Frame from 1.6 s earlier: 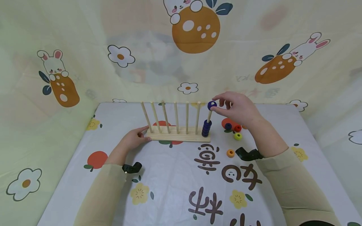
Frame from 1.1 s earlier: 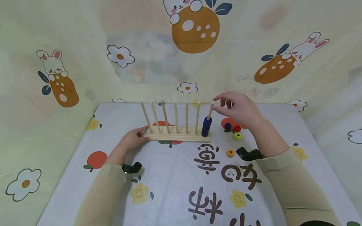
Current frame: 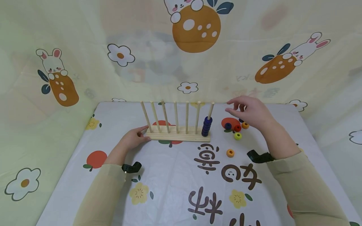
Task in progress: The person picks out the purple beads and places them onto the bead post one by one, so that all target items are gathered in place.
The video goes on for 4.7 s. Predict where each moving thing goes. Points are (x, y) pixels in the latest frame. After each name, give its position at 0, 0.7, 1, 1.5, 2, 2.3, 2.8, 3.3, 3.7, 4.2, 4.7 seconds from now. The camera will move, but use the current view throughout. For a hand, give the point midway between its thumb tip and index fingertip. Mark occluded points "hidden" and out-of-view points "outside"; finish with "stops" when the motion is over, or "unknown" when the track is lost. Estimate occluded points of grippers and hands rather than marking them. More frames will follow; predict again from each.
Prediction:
purple bead: (228, 126) (228, 126) (228, 126) (228, 126) (228, 126) (228, 126) (227, 124) (225, 122) (224, 120) (224, 119) (225, 116)
right hand: (231, 108) (234, 117) (233, 121) (233, 125) (234, 126) (233, 126) (233, 124) (231, 123) (230, 122) (230, 120) (231, 117)

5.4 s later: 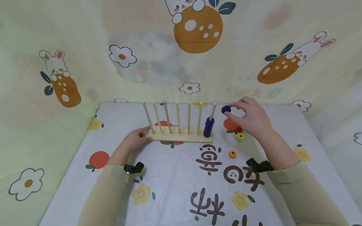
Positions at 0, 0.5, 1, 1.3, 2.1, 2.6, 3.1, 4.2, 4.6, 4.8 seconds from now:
purple bead: (226, 110) (225, 104) (221, 102) (218, 102) (215, 104) (211, 117) stops
right hand: (231, 111) (231, 105) (227, 104) (224, 104) (221, 105) (221, 106) (224, 106) (237, 109) (241, 113) (243, 114)

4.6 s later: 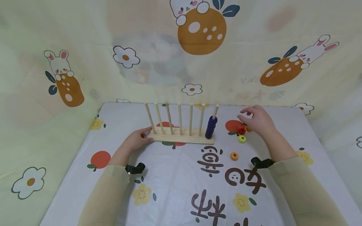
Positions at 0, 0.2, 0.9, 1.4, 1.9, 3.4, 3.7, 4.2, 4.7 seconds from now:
purple bead: hidden (246, 124) (247, 121) (247, 121) (247, 120) (241, 116) (238, 115) (236, 112) (231, 108)
right hand: (243, 116) (245, 116) (250, 120) (250, 122) (251, 122) (245, 118) (243, 116) (241, 113) (236, 110)

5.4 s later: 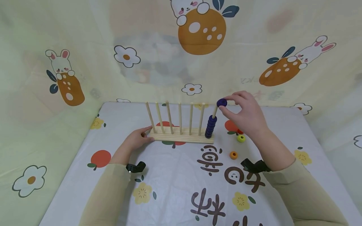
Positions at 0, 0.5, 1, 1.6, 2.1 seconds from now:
purple bead: (222, 103) (217, 103) (217, 105) (216, 106) (213, 115)

